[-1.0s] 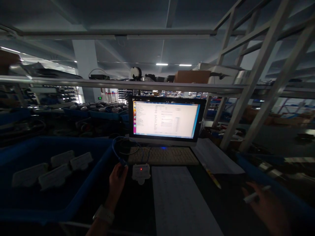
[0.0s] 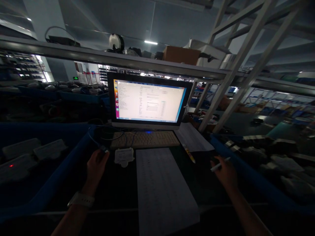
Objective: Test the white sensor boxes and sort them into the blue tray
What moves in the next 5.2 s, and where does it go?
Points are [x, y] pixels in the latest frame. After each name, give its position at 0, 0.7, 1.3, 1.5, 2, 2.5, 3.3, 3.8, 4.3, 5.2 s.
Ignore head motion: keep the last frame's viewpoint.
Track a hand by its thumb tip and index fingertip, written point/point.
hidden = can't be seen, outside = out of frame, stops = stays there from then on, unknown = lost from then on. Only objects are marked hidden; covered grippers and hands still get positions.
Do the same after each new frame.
white pen: [220, 164] [220, 164] [221, 164] [221, 165] [221, 164] [221, 164] [211, 226] [207, 203] [204, 183] [181, 160]
printed paper sheet: [162, 184] [162, 184] [162, 184] [162, 184] [162, 184] [162, 184] [161, 186] [165, 172] [167, 162] [158, 156]
right hand: [211, 161]/[212, 158] [211, 161]/[212, 158] [211, 161]/[212, 158] [212, 161]/[213, 158] [211, 161]/[213, 158] [212, 162]/[213, 158] [198, 214]/[199, 214] unknown

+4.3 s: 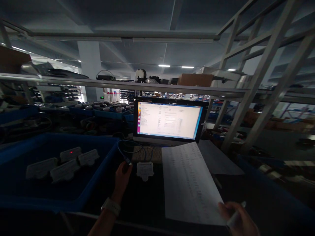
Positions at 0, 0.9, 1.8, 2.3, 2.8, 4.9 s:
blue cable: [119, 145] [119, 146] [119, 146] [119, 145] [141, 150] [141, 150]
white pen: [236, 214] [204, 181] [195, 180] [197, 180] [202, 184] hidden
printed paper sheet: [190, 180] [179, 175] stops
left hand: [132, 165]/[129, 163] [133, 165]/[130, 163] [133, 165]/[129, 162] [131, 165]/[128, 160] [149, 181]/[143, 160] unknown
right hand: [217, 202]/[221, 206] [197, 173]/[191, 176] [184, 182]/[187, 186] [185, 180]/[188, 184] [186, 175]/[186, 178] unknown

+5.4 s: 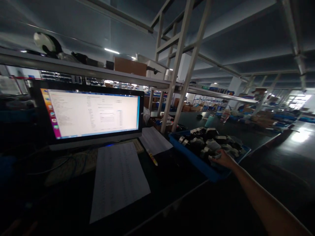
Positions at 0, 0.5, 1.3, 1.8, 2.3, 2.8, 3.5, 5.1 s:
white sensor box: [215, 158] [172, 149] [71, 195] [79, 190] stops
white pen: [218, 156] [181, 142] [119, 163] [156, 159] [154, 161] stops
right hand: [210, 157]/[218, 153] [168, 147]/[174, 137] [106, 163]/[115, 159] [151, 150]/[152, 157] [147, 153]/[150, 159] stops

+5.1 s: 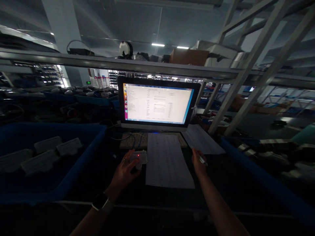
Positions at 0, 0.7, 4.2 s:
blue cable: [129, 137] [129, 137] [136, 129]
white pen: [201, 159] [201, 159] [229, 161]
left hand: [137, 167]/[139, 160] [137, 167]/[139, 160] [133, 156]/[132, 152]
right hand: [193, 148]/[195, 156] [192, 148]/[195, 156] [218, 151]/[220, 154]

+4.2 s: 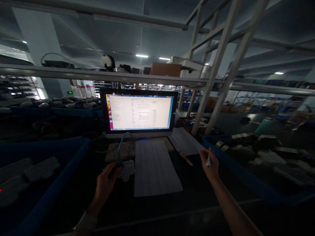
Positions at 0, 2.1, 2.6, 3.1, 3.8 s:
white pen: [209, 159] hidden [211, 165] stops

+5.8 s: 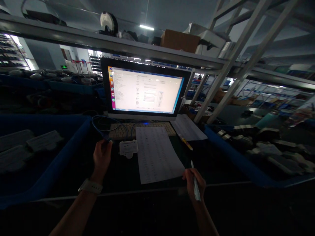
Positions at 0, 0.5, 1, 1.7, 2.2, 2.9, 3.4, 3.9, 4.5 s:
white pen: [195, 181] [197, 182] [196, 182] [196, 182] [195, 181] [187, 178] stops
right hand: [186, 170]/[184, 174] [188, 170]/[186, 176] [188, 170]/[186, 176] [188, 170]/[186, 176] [186, 170]/[184, 177] [176, 170]/[177, 174] [176, 169]/[178, 174] [176, 170]/[177, 174] [175, 170]/[175, 173]

